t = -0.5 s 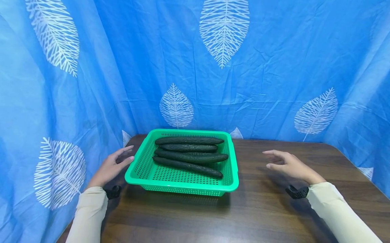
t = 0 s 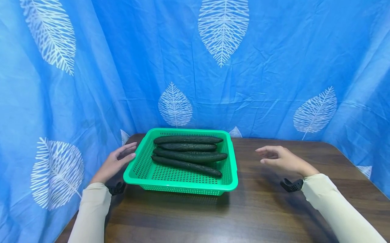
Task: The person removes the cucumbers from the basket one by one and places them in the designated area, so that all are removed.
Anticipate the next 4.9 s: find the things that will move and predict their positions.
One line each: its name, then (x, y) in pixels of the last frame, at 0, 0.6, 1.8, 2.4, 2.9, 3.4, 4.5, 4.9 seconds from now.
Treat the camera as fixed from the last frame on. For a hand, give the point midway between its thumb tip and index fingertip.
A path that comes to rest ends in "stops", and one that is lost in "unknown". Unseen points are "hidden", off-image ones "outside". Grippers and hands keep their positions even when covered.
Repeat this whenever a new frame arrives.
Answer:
right hand: (260, 157) (253, 154) (239, 150) (230, 146) (221, 143) (213, 141) (195, 144) (191, 148)

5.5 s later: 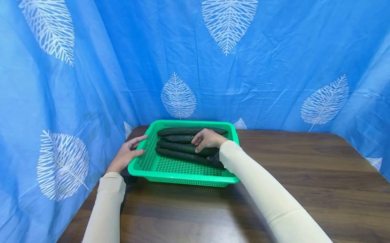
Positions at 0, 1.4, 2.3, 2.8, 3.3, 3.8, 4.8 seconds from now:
dark green cucumber: (193, 149) (193, 146) (192, 139) (192, 136) (197, 133) (204, 130) (228, 130)
right hand: (195, 148) (194, 146) (193, 137) (195, 135) (203, 130) (214, 128) (240, 130)

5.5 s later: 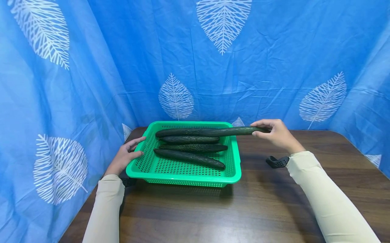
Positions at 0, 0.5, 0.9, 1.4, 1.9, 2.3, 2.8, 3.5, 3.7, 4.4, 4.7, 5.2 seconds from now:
dark green cucumber: (242, 131) (253, 131) (262, 131) (274, 132) (278, 132) (279, 139) (271, 142) (267, 148) stops
right hand: (254, 130) (265, 130) (273, 130) (283, 131) (288, 132) (287, 138) (277, 142) (271, 148) (271, 150) (272, 145) (269, 142) (261, 141)

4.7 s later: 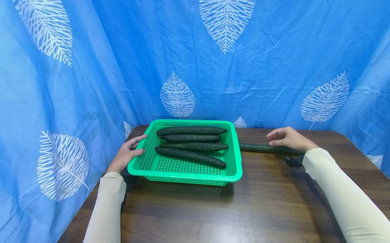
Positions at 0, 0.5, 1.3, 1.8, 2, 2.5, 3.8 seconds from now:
right hand: (271, 141) (262, 140) (248, 143) (237, 144) (232, 144) (218, 147) (201, 149)

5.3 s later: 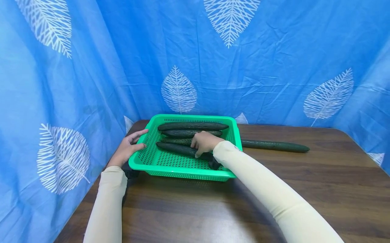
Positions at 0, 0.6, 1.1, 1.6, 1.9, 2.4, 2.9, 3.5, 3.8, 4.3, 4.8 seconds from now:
dark green cucumber: (191, 152) (191, 152) (193, 145) (194, 142) (194, 140) (194, 137) (201, 137) (216, 139) (224, 141) (237, 143) (245, 142)
right hand: (194, 153) (194, 154) (195, 146) (195, 141) (197, 139) (204, 136) (215, 139) (233, 142) (242, 143) (255, 146) (264, 146)

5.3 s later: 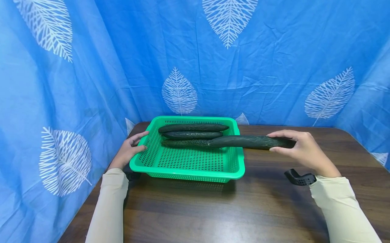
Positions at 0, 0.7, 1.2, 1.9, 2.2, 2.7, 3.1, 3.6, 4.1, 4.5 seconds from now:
dark green cucumber: (254, 142) (269, 140) (277, 139) (283, 142) (282, 145) (275, 148) (273, 151) stops
right hand: (272, 145) (284, 141) (292, 141) (297, 145) (296, 148) (288, 151) (284, 153) (284, 153) (285, 152) (285, 147)

